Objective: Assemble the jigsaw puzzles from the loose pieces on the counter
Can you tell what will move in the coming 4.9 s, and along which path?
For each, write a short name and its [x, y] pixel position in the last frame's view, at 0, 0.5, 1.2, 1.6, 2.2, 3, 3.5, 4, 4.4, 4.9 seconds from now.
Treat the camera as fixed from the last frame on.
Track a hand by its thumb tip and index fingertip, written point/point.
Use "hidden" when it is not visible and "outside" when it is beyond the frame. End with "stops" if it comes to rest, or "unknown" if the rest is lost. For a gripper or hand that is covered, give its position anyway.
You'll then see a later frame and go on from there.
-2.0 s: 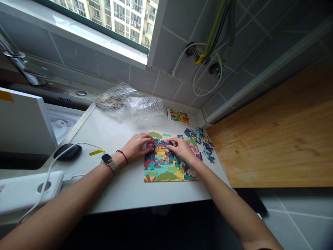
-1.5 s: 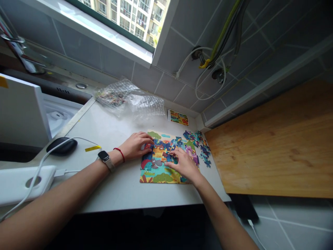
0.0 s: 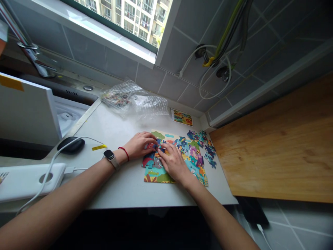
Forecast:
left hand: [155, 149]/[157, 146] [154, 151]/[157, 148] [154, 152]/[158, 148] [154, 152]/[158, 150] [154, 152]/[159, 148] [154, 152]/[158, 148] [154, 152]/[158, 148] [155, 152]/[157, 147] [158, 153]/[160, 148] [149, 143]/[154, 140]
right hand: [160, 157]/[155, 150] [157, 158]/[156, 149] [161, 157]/[161, 150] [161, 159]/[163, 149] [167, 159]/[167, 152] [164, 156]/[166, 151] [166, 157]/[166, 152] [160, 167]/[170, 151] [183, 197]/[184, 180] [172, 173]/[170, 160]

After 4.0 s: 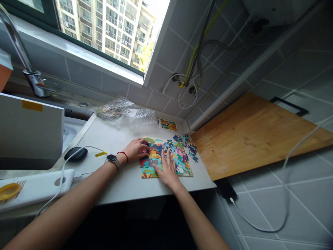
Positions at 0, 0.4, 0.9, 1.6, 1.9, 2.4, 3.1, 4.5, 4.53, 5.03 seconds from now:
left hand: [148, 154]/[150, 150] [151, 155]/[152, 151] [143, 147]/[147, 145] [141, 150]/[146, 149] [142, 151]/[147, 148] [143, 171]/[145, 159] [142, 165]/[148, 157] [186, 140]/[186, 137] [186, 140]/[185, 136] [187, 141]/[188, 138]
right hand: [154, 165]/[161, 152] [174, 186]/[175, 174] [164, 168]/[162, 159] [194, 139]/[191, 139] [195, 140]/[192, 139] [206, 142]/[202, 140] [190, 143]/[191, 140] [190, 144]/[189, 141] stops

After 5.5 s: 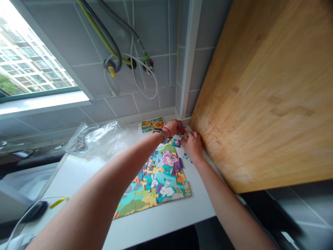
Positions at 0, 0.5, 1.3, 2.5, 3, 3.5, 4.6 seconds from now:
brown bear-face puzzle piece: [182, 129] [149, 144] [117, 178] [142, 178] [141, 175] [121, 176] [126, 177]
brown bear-body puzzle piece: [184, 138] [158, 153] [151, 177] stops
left hand: [184, 128]/[182, 124] [157, 148]/[155, 145] [114, 181]/[113, 181] [141, 189]/[136, 176] [138, 181]/[136, 170] [118, 173]/[122, 170] [122, 177]/[121, 176]
right hand: [184, 138]/[184, 134] [155, 155]/[152, 143] [151, 164]/[147, 162] [145, 174]/[149, 170] [143, 180]/[149, 179] [146, 171]/[148, 170] [146, 172]/[147, 172]

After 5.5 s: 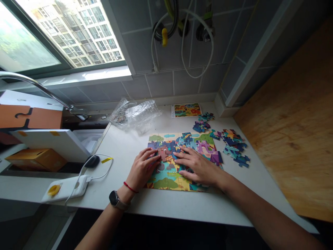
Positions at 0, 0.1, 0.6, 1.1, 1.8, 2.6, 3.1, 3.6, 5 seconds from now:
brown bear-body puzzle piece: hidden hidden hidden hidden [190, 163] [175, 167] [163, 164] stops
left hand: [157, 161]/[161, 157] [158, 160]/[162, 156] [157, 160]/[162, 156] [159, 162]/[164, 157] [149, 186]/[149, 158] [144, 178]/[148, 171] [142, 175]/[148, 169] [142, 175]/[147, 168] [141, 172]/[144, 167]
right hand: [181, 173]/[173, 163] [181, 173]/[173, 163] [181, 174]/[173, 164] [181, 175]/[174, 165] [187, 172]/[186, 158] [174, 166]/[177, 161] [161, 165]/[160, 160] [160, 166]/[159, 162] [172, 160]/[168, 153]

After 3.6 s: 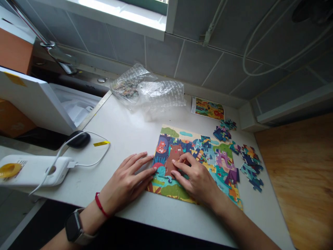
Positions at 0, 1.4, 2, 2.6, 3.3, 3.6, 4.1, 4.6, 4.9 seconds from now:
orange and teal puzzle piece: [250, 151] [250, 151] [250, 151] [251, 151] [252, 151] [256, 150] [185, 182] [183, 178] [179, 172]
left hand: [149, 175]/[158, 169] [149, 171]/[152, 165] [149, 170]/[150, 161] [150, 167]/[154, 161] [163, 141]/[167, 141] [164, 142]/[168, 143] [166, 146]/[169, 148] stops
right hand: [174, 171]/[171, 164] [187, 165]/[183, 155] [187, 164]/[184, 153] [251, 162]/[243, 159] [241, 153]/[250, 149] [245, 148]/[251, 147] [189, 174]/[186, 169] [180, 187]/[186, 172] [183, 182]/[181, 167]

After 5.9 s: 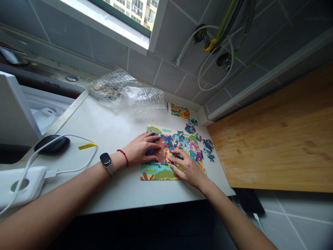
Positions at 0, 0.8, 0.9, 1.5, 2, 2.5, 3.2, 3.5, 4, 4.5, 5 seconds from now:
left hand: [157, 160]/[161, 149] [157, 160]/[160, 150] [157, 160]/[160, 150] [155, 150]/[158, 148] [141, 136]/[152, 134] [139, 138]/[152, 136] [139, 133]/[145, 131] [139, 134]/[145, 130] [145, 131]/[149, 129] [187, 149]/[186, 145] [174, 156]/[174, 152]
right hand: [172, 164]/[166, 159] [176, 170]/[171, 159] [175, 172]/[170, 159] [174, 170]/[167, 159] [174, 170]/[167, 159] [175, 170]/[166, 159] [205, 159]/[198, 153] [215, 128]/[210, 127] [196, 140]/[198, 136] [200, 136]/[201, 134] [181, 166]/[184, 154]

